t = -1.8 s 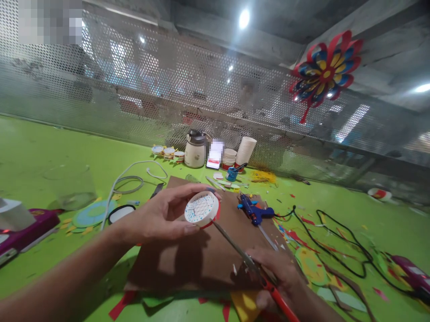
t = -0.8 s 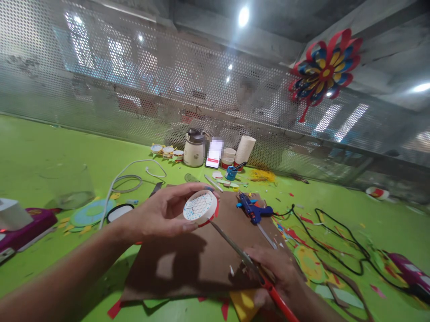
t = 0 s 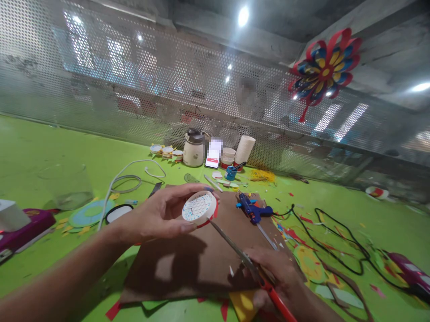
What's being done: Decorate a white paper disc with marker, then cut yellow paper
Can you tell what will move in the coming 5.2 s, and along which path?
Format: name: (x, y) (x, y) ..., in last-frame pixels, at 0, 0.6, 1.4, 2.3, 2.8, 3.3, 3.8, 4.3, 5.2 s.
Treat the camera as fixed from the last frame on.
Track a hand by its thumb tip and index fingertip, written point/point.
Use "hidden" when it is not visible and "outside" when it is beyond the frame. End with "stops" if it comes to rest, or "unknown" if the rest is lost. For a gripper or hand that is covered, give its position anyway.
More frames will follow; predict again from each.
left hand: (198, 229)/(214, 193) (199, 227)/(214, 194) (198, 228)/(214, 193) (197, 232)/(214, 194) (197, 240)/(218, 199) (197, 238)/(219, 199) (198, 236)/(218, 197) (200, 237)/(220, 200) (201, 235)/(216, 199)
right hand: outside/(238, 260) (257, 319)/(237, 260) (256, 321)/(238, 258) outside/(238, 264) outside/(241, 268) outside/(243, 273) outside/(241, 264) (254, 317)/(240, 263) (250, 312)/(240, 263)

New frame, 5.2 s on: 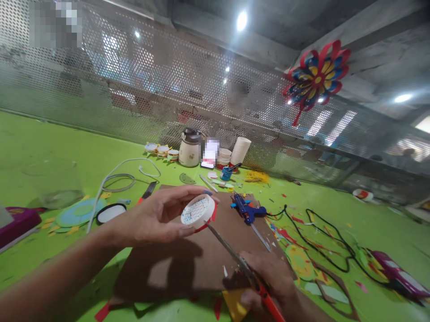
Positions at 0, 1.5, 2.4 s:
left hand: (196, 233)/(212, 198) (187, 230)/(211, 193) (186, 236)/(214, 196)
right hand: (243, 310)/(234, 262) (247, 316)/(234, 276) (253, 320)/(231, 277)

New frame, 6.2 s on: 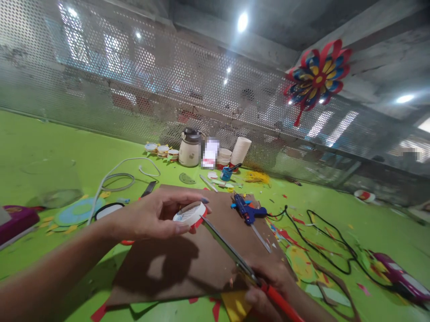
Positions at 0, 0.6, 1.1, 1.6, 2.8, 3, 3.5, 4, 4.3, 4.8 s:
white paper cup-base disc with red rim: (191, 216) (192, 212) (199, 206) (201, 210) (201, 210) (201, 210) (200, 210) (201, 211) (200, 210) (193, 198)
scissors with red and yellow handles: (250, 272) (248, 265) (245, 264) (246, 264) (245, 265) (245, 265) (244, 265) (246, 264) (245, 261) (249, 260)
left hand: (191, 231)/(210, 206) (186, 228)/(203, 199) (200, 225)/(205, 187) (203, 229)/(209, 194) (204, 233)/(207, 196) (205, 231)/(207, 196) (204, 230)/(207, 195) (203, 227)/(210, 192) (202, 226)/(207, 191) (190, 208)/(199, 187)
right hand: (243, 304)/(232, 286) (243, 292)/(234, 280) (239, 296)/(231, 263) (236, 290)/(236, 272) (236, 279)/(233, 257) (237, 280)/(234, 263) (240, 278)/(233, 267) (241, 274)/(233, 258) (238, 272)/(233, 260) (242, 277)/(235, 267)

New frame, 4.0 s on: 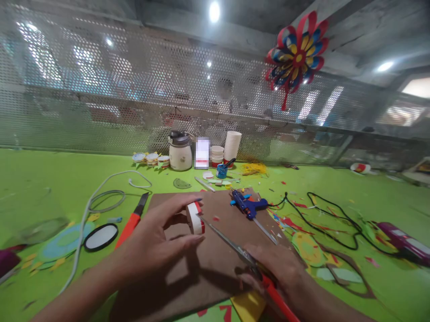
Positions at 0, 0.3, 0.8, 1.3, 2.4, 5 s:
white paper cup-base disc with red rim: (196, 218) (195, 217) (185, 207) (189, 215) (187, 218) (187, 225)
scissors with red and yellow handles: (252, 264) (251, 261) (255, 259) (256, 268) (256, 273) (254, 273)
left hand: (200, 235)/(203, 197) (199, 235)/(200, 196) (182, 218)/(191, 193) (182, 214)/(195, 212) (182, 210)/(198, 208) (189, 212)/(201, 218)
right hand: (248, 275)/(238, 260) (245, 273)/(239, 262) (249, 279)/(242, 269) (255, 292)/(240, 279) (265, 303)/(249, 285) (252, 301)/(245, 302)

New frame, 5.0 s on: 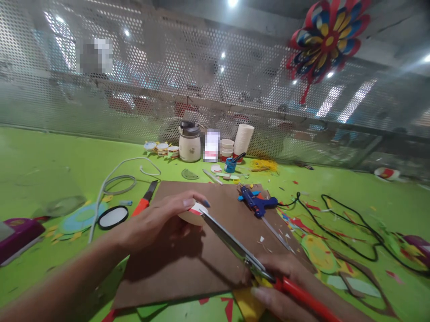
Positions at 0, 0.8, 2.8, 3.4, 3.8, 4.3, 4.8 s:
white paper cup-base disc with red rim: (193, 214) (192, 216) (190, 215) (190, 212) (191, 215) (185, 209) (190, 216)
scissors with red and yellow handles: (258, 269) (257, 270) (250, 258) (255, 257) (261, 261) (249, 254) (262, 276)
left hand: (195, 201)/(207, 209) (195, 202)/(206, 209) (193, 203)/(202, 211) (198, 203)/(201, 210) (195, 204)/(203, 217) (191, 199)/(196, 205) (192, 205)/(200, 217)
right hand: (255, 297)/(247, 296) (257, 299)/(244, 292) (250, 305)/(233, 287) (251, 263)/(246, 282) (252, 247)/(243, 276) (249, 244)/(239, 272) (262, 284)/(249, 293)

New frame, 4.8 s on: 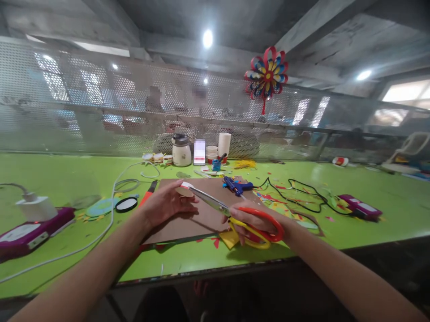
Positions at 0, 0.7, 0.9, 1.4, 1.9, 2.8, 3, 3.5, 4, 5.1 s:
white paper cup-base disc with red rim: (185, 190) (186, 193) (187, 194) (188, 192) (188, 193) (189, 192) (189, 192) (189, 193) (189, 193) (208, 187)
scissors with red and yellow handles: (232, 214) (232, 214) (233, 216) (235, 218) (233, 218) (231, 218) (231, 218) (233, 220) (233, 220) (236, 192)
left hand: (186, 183)/(192, 190) (183, 185)/(192, 188) (185, 185)/(195, 191) (185, 186)/(195, 190) (183, 187)/(195, 191) (184, 188)/(196, 190) (185, 188)/(196, 191) (185, 187)/(196, 191) (186, 186)/(195, 194) (200, 197)/(202, 194)
right hand: (229, 213)/(226, 230) (236, 214)/(225, 233) (240, 219)/(228, 235) (241, 220)/(228, 234) (234, 217)/(225, 237) (231, 218)/(230, 238) (232, 219)/(243, 243) (232, 221)/(227, 240) (233, 223)/(231, 242) (222, 206)/(219, 195)

